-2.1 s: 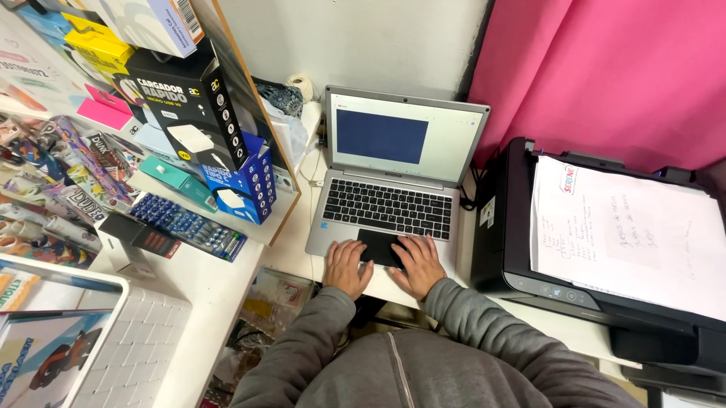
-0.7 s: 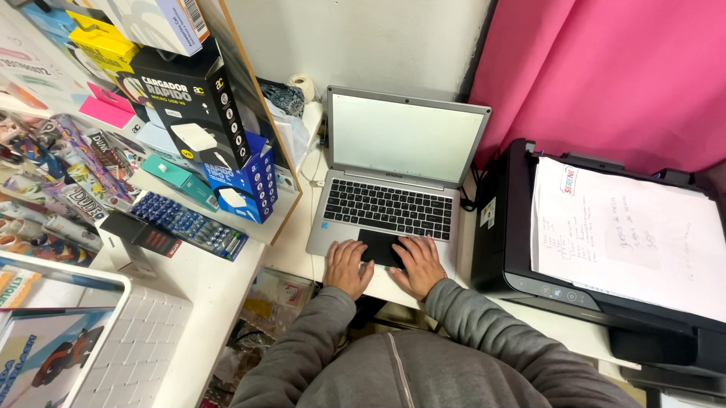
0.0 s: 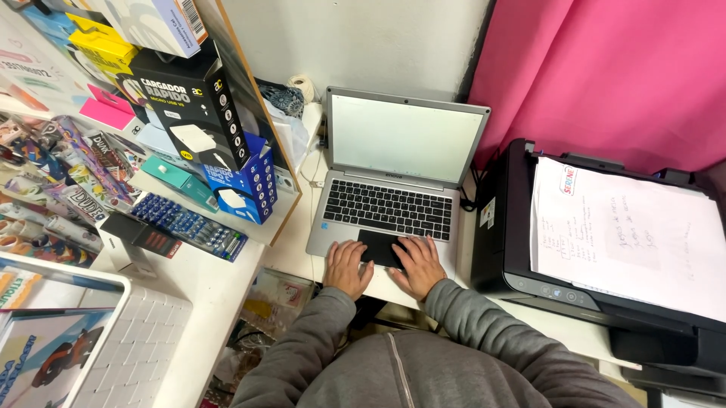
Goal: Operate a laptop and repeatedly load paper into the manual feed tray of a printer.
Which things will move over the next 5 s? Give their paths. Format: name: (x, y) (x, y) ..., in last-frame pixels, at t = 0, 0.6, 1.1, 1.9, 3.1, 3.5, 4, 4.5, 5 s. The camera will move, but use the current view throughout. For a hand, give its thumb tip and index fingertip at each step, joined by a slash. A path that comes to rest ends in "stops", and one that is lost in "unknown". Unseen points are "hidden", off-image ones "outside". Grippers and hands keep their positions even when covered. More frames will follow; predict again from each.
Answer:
left hand: (370, 263)/(363, 246) (370, 263)/(363, 246) (370, 262)/(363, 246) (370, 262)/(363, 246) (525, 373)/(524, 347) outside outside outside outside
right hand: (390, 270)/(395, 244) (390, 270)/(391, 250) (390, 270)/(391, 247) (391, 271)/(392, 248) outside outside outside outside outside

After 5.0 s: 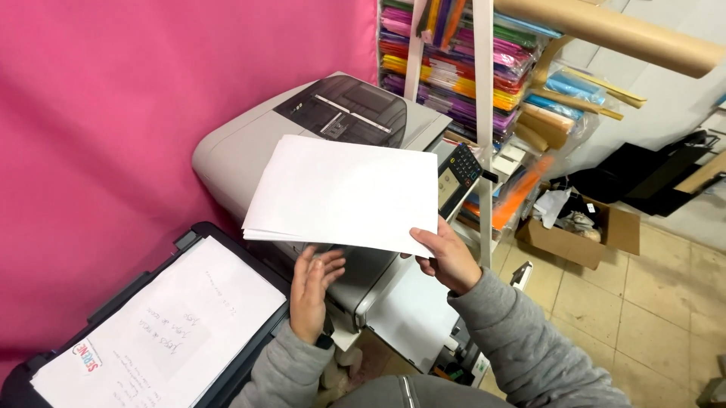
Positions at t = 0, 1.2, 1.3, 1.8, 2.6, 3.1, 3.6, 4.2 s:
stack of white paper: (346, 195) outside outside outside hidden hidden hidden hidden
left hand: (316, 263)/(319, 244) outside/(644, 391) outside outside unknown
right hand: (415, 229)/(410, 214) outside outside unknown

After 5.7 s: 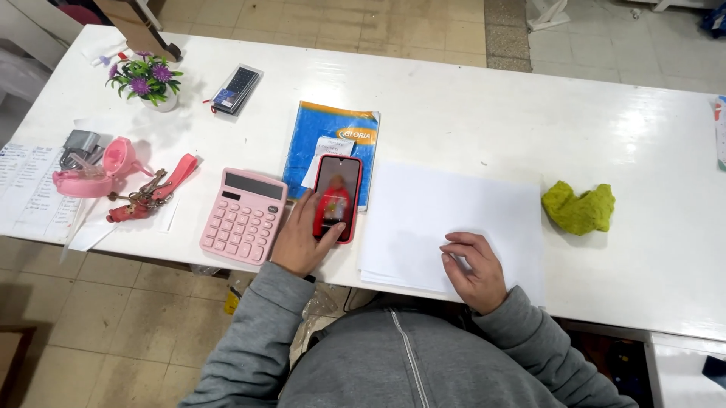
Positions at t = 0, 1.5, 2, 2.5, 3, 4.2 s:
single white paper sheet: hidden hidden hidden hidden (438, 237) (398, 254)
left hand: (342, 226)/(313, 192) (334, 238)/(329, 225) (321, 243)/(316, 234) (363, 290)/(360, 266) (339, 241)/(342, 230) (291, 234)/(297, 224)
right hand: (447, 257)/(446, 250) (443, 258)/(441, 250) (423, 299)/(427, 253) (432, 289)/(432, 281) (501, 270)/(548, 239) (500, 266)/(513, 232)

